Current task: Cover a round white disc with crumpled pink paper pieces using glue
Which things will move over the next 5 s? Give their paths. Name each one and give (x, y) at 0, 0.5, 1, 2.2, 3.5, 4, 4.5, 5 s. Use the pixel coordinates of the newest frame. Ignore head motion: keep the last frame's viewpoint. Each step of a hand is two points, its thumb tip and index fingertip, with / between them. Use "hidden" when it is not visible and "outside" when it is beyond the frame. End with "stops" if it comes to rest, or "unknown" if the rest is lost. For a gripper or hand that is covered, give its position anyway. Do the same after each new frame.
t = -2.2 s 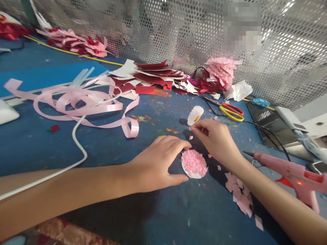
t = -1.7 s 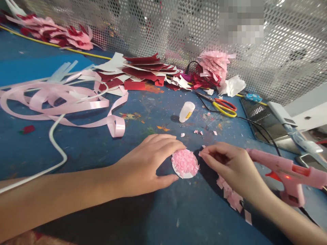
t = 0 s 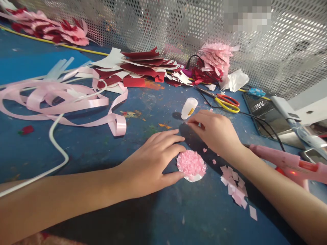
white disc covered with pink paper: (191, 165) (191, 168) (192, 169) (199, 171) (212, 168) (214, 169) (212, 169) (203, 169)
small crumpled pink paper piece: (185, 123) (185, 122) (184, 122) (217, 160) (224, 167) (223, 169) (223, 168) hidden
left hand: (182, 173)/(188, 153) (183, 176)/(189, 156) (184, 176)/(189, 156) (191, 182)/(198, 157) (219, 178)/(221, 167) (226, 176)/(223, 171) (224, 175)/(221, 167) (220, 177)/(213, 166)
right hand: (191, 124)/(189, 125) (190, 121)/(188, 123) (188, 122)/(188, 123) (223, 161)/(222, 167) (232, 167)/(229, 170) (228, 168)/(223, 171) (227, 167)/(224, 174) (227, 144)/(222, 145)

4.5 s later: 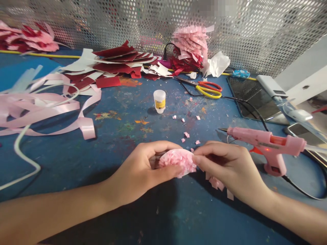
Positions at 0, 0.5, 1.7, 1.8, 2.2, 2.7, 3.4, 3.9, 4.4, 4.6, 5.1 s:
white disc covered with pink paper: (177, 162) (165, 163) (160, 167) (160, 168) (159, 167) (159, 162) (161, 166) (162, 168) (164, 171) (162, 167) (161, 165)
small crumpled pink paper piece: hidden (190, 130) (164, 115) (163, 115) (160, 119) (184, 156) (178, 159) (179, 163) (179, 164) (178, 158) (178, 157)
left hand: (187, 166)/(188, 158) (177, 170)/(178, 159) (171, 180)/(171, 163) (172, 179)/(171, 163) (174, 179)/(171, 163) (174, 174)/(171, 158) (174, 180)/(177, 164) (175, 176)/(177, 168) (173, 175)/(172, 164) (175, 175)/(173, 163) (176, 176)/(173, 162)
right hand: (194, 158)/(192, 164) (193, 135)/(191, 136) (168, 114)/(169, 117) (167, 114)/(168, 116) (165, 117)/(165, 121) (189, 154)/(189, 161) (183, 158)/(181, 165) (183, 162)/(182, 170) (181, 164)/(182, 172) (177, 160)/(177, 166) (178, 156)/(179, 159)

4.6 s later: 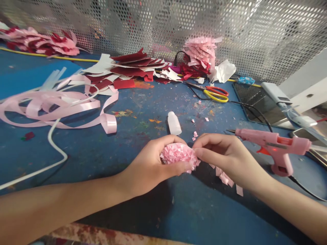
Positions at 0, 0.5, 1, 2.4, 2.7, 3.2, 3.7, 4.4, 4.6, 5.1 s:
white disc covered with pink paper: (179, 157) (179, 156) (176, 149) (174, 146) (174, 147) (185, 176) (186, 179) (187, 183) (187, 182) (184, 175)
small glue bottle with yellow label: (174, 124) (174, 124) (174, 124) (174, 124) (174, 124) (174, 124) (174, 124) (180, 105) (176, 102) (174, 104)
small crumpled pink paper piece: (194, 150) (194, 148) (206, 128) (204, 134) (203, 128) hidden hidden hidden hidden hidden
left hand: (191, 164)/(189, 155) (193, 164)/(188, 154) (190, 157)/(186, 144) (187, 151)/(182, 140) (187, 152)/(182, 139) (196, 187)/(194, 171) (196, 189)/(195, 176) (194, 197)/(195, 179) (194, 196)/(194, 179) (196, 185)/(193, 167)
right hand: (193, 151)/(194, 157) (195, 148)/(194, 151) (210, 132)/(209, 136) (208, 135)/(207, 130) (211, 132)/(210, 133) (218, 149)/(213, 159) (197, 135)/(182, 127) (177, 107)/(180, 100) (174, 105)/(176, 98) (175, 108)/(182, 90)

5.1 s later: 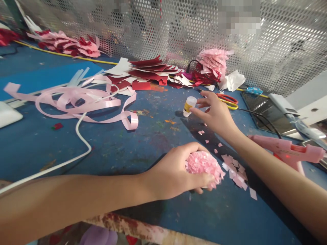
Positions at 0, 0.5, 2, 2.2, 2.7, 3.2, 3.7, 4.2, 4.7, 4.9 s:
white disc covered with pink paper: (204, 169) (198, 150) (204, 171) (204, 172) (205, 172) (204, 172) (204, 172) (198, 158) (196, 148) (195, 148)
small glue bottle with yellow label: (190, 106) (172, 113) stops
small crumpled pink paper piece: hidden hidden (191, 117) (186, 118) (185, 118) (186, 114) (184, 115) (193, 116) (216, 136) (214, 142)
left hand: (219, 178)/(212, 163) (212, 156)/(205, 144) (216, 179)/(213, 167) (217, 181)/(213, 168) (217, 182)/(213, 169) (217, 182)/(213, 168) (216, 182)/(212, 169) (213, 166)/(207, 153) (211, 152)/(202, 141) (210, 152)/(203, 141)
right hand: (192, 109)/(198, 93) (219, 150)/(216, 145) (195, 118)/(194, 121) (190, 118)/(190, 120) (189, 118)/(188, 118) (190, 115)/(188, 115) (187, 114)/(186, 114) (193, 116)/(195, 120) (215, 136)/(217, 141) (218, 142)/(219, 147)

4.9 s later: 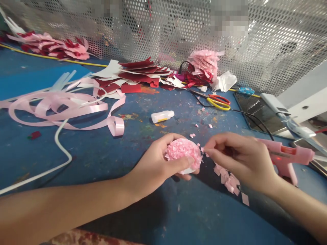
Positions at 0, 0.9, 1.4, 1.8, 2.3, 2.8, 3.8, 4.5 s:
white disc covered with pink paper: (183, 156) (183, 156) (183, 159) (180, 159) (181, 165) (178, 163) (179, 173) (178, 165)
small glue bottle with yellow label: (162, 116) (162, 116) (162, 116) (162, 116) (162, 116) (175, 96) (161, 99) (181, 111)
small crumpled pink paper piece: (202, 149) (199, 158) hidden hidden hidden hidden hidden hidden
left hand: (198, 161)/(192, 148) (198, 165)/(197, 150) (200, 170)/(193, 152) (196, 174)/(192, 159) (196, 177)/(191, 157) (202, 180)/(187, 152) (202, 185)/(189, 159) (198, 170)/(184, 147)
right hand: (207, 149)/(207, 154) (206, 160)/(203, 163) (208, 158)/(215, 165) (206, 171)/(218, 184) (179, 114)/(172, 108) (176, 105)/(178, 93) (160, 100)/(167, 104) (180, 114)/(183, 111)

